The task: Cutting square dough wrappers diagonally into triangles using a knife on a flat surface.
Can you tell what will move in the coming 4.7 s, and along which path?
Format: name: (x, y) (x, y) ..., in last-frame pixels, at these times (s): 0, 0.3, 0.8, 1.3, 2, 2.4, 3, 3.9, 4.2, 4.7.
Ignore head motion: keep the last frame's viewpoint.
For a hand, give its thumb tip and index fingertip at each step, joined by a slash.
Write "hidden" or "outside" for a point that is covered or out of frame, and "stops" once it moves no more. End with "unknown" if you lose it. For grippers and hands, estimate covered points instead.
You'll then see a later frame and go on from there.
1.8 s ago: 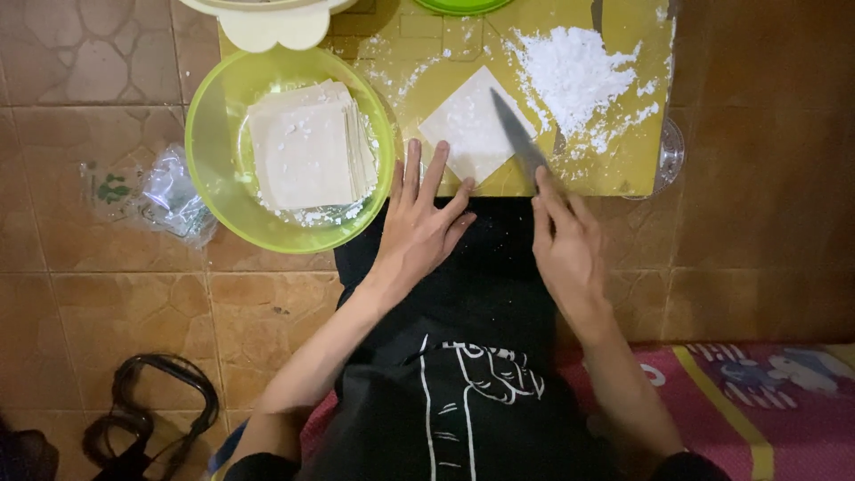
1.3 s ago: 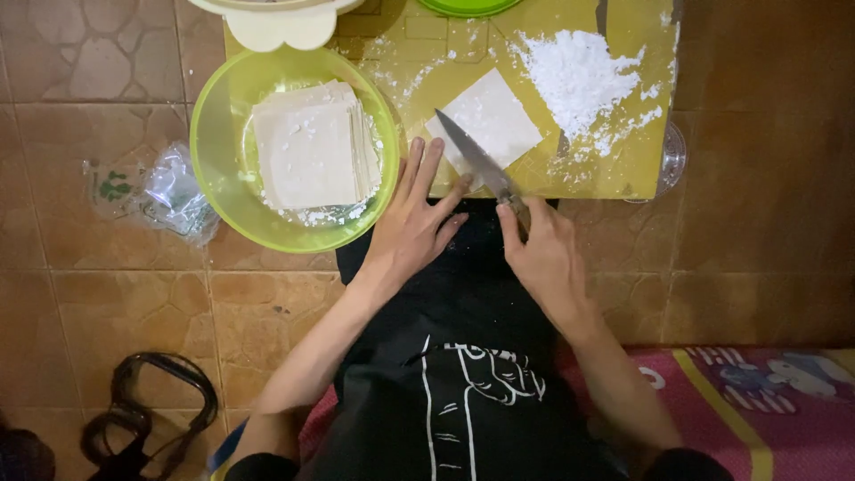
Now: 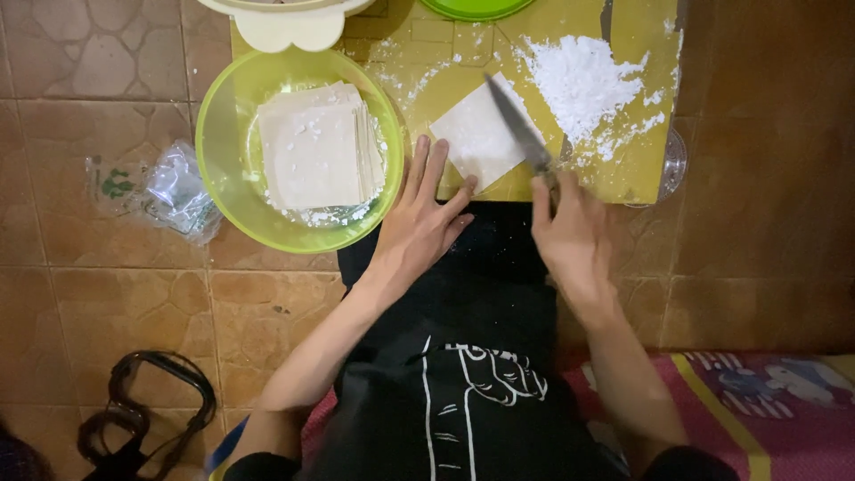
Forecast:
kitchen knife: (529, 143) (545, 139) (515, 169) (507, 176) (543, 153) (507, 192) (520, 187) (541, 168) (551, 159) (511, 167)
right hand: (530, 185)/(545, 188) (543, 181)/(558, 186) (520, 208)/(536, 216) (515, 215)/(529, 223) (546, 197)/(561, 205) (520, 227)/(534, 233) (525, 228)/(540, 234) (545, 208)/(555, 215) (552, 203)/(564, 213) (515, 209)/(528, 219)

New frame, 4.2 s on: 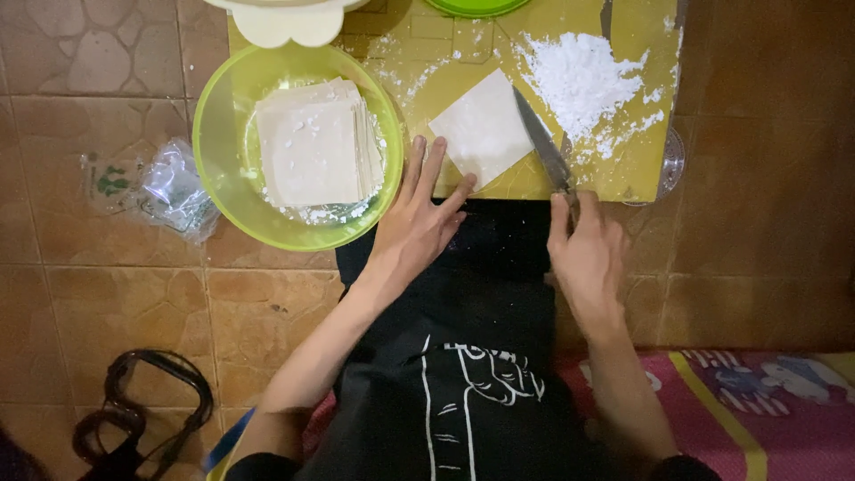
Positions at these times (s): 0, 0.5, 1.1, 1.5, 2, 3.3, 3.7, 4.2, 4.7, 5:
kitchen knife: (550, 158) (510, 165) (496, 158) (507, 151) (533, 156) (484, 185) (550, 150) (547, 155) (502, 189) (498, 190)
right hand: (551, 202)/(563, 212) (514, 207)/(527, 217) (506, 193)/(517, 210) (508, 190)/(522, 204) (539, 201)/(550, 213) (497, 217)/(511, 227) (551, 192)/(563, 199) (555, 195)/(562, 201) (521, 219)/(531, 233) (519, 222)/(533, 228)

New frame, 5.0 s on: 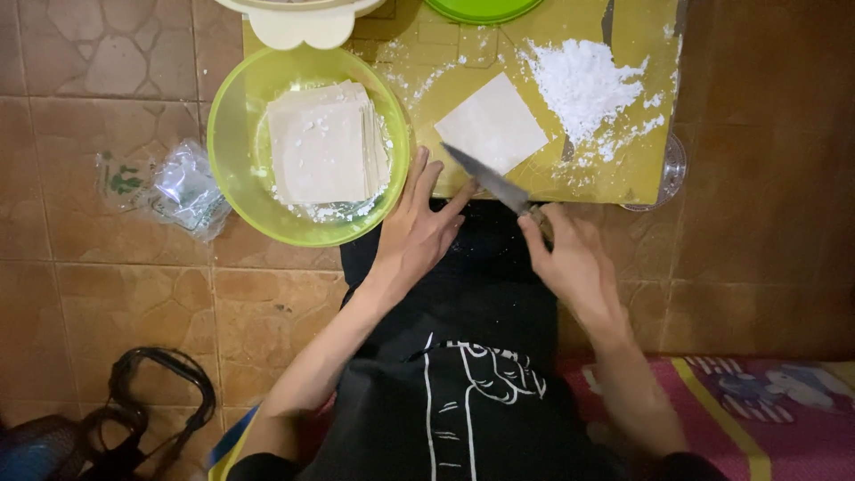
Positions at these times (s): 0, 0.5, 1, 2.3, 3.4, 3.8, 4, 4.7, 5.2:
kitchen knife: (502, 190) (502, 186) (534, 151) (517, 173) (509, 171) (524, 144) (523, 151) (566, 129) (545, 120)
square dough wrapper: (490, 128) (500, 132) (502, 135) (484, 141) (484, 141) (485, 141) (484, 142) (485, 150) (481, 160)
left hand: (463, 210)/(474, 185) (462, 211)/(473, 185) (488, 218)/(494, 178) (479, 221)/(471, 178) (477, 217)/(472, 177) (476, 218)/(472, 177) (475, 217)/(472, 177) (462, 200)/(477, 183) (469, 195)/(468, 195)
right hand: (523, 221)/(536, 228) (516, 211)/(532, 234) (552, 185)/(556, 193) (546, 193)/(557, 187) (539, 190)/(547, 188) (546, 178)/(556, 183) (548, 179)/(558, 183) (568, 180)/(585, 160) (503, 214)/(495, 184)

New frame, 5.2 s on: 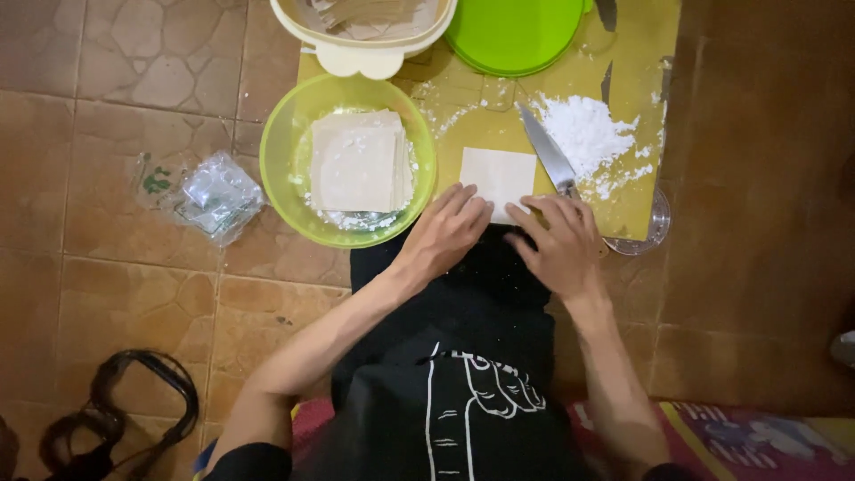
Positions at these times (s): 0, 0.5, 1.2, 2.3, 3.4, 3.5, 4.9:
square dough wrapper: (497, 184) (490, 184) outside hidden hidden hidden hidden
square dough wrapper: (355, 167) (355, 167) (365, 167) (363, 159) (353, 161) (352, 161) (490, 159)
left hand: (485, 214)/(484, 214) (494, 204)/(495, 198) (352, 182)/(332, 153) (351, 195)/(351, 194) (352, 186)/(340, 174) (347, 188)/(339, 173) (477, 242)/(487, 211)
right hand: (512, 236)/(508, 207) (527, 201)/(520, 198) (369, 14)/(378, 13) (363, 68)/(366, 50) (354, 177)/(358, 171) (349, 168)/(352, 166) (502, 182)/(495, 176)

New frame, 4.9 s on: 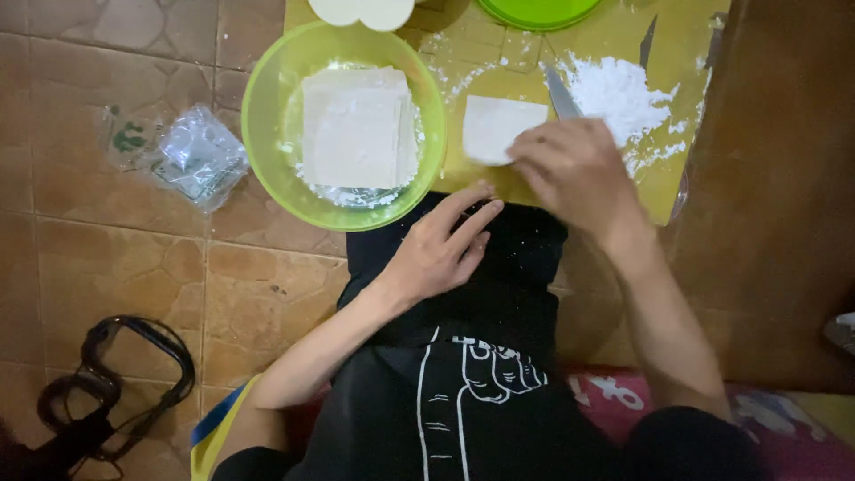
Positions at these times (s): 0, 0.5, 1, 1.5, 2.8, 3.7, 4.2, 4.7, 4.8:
kitchen knife: (565, 107) (586, 136) (513, 171) (521, 169) (510, 174) (573, 147) (536, 174) (520, 168) (525, 162)
left hand: (489, 232)/(504, 199) (495, 216)/(494, 176) (493, 208)/(498, 177) (492, 207)/(498, 180) (485, 203)/(495, 180) stops
right hand: (520, 161)/(513, 154) (597, 197)/(608, 162) (525, 229)/(522, 197) (536, 218)/(535, 190) (528, 215)/(525, 188) (572, 204)/(572, 175) (551, 229)/(549, 200) (536, 218)/(534, 188) (539, 210)/(536, 183)

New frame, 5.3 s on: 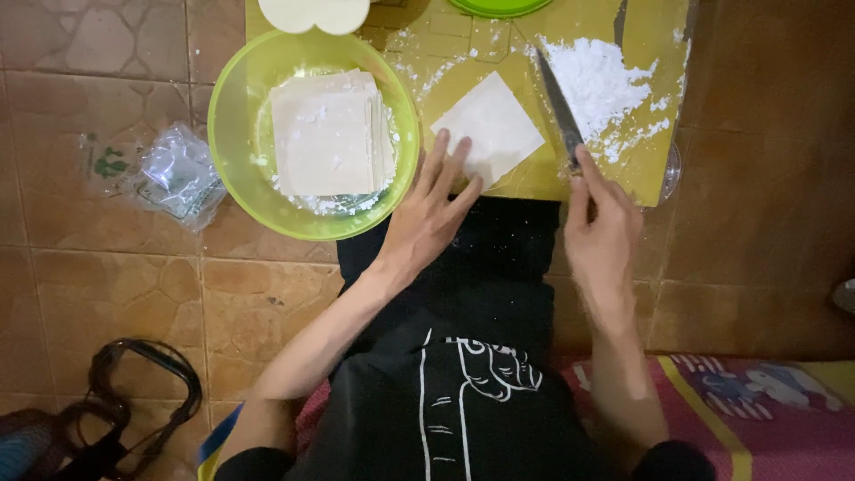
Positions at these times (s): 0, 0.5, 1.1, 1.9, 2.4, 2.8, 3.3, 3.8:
kitchen knife: (566, 122) (647, 138) (507, 175) (520, 156) (490, 176) (500, 163) (529, 148) (595, 142)
square dough wrapper: (488, 131) (520, 142) (499, 139) (499, 140) (498, 139) (497, 141) (497, 141) (508, 139)
left hand: (470, 194)/(483, 176) (515, 168)/(522, 169) (487, 208)/(485, 185) (485, 212)/(486, 188) (476, 214)/(481, 186) (476, 214)/(479, 185) (477, 215)/(479, 187) (506, 173)/(488, 145)
right hand: (581, 185)/(585, 151) (647, 195)/(652, 161) (530, 224)/(524, 194) (539, 206)/(536, 178) (515, 225)/(509, 195) (523, 213)/(521, 184) (544, 198)/(542, 168) (608, 205)/(607, 175)

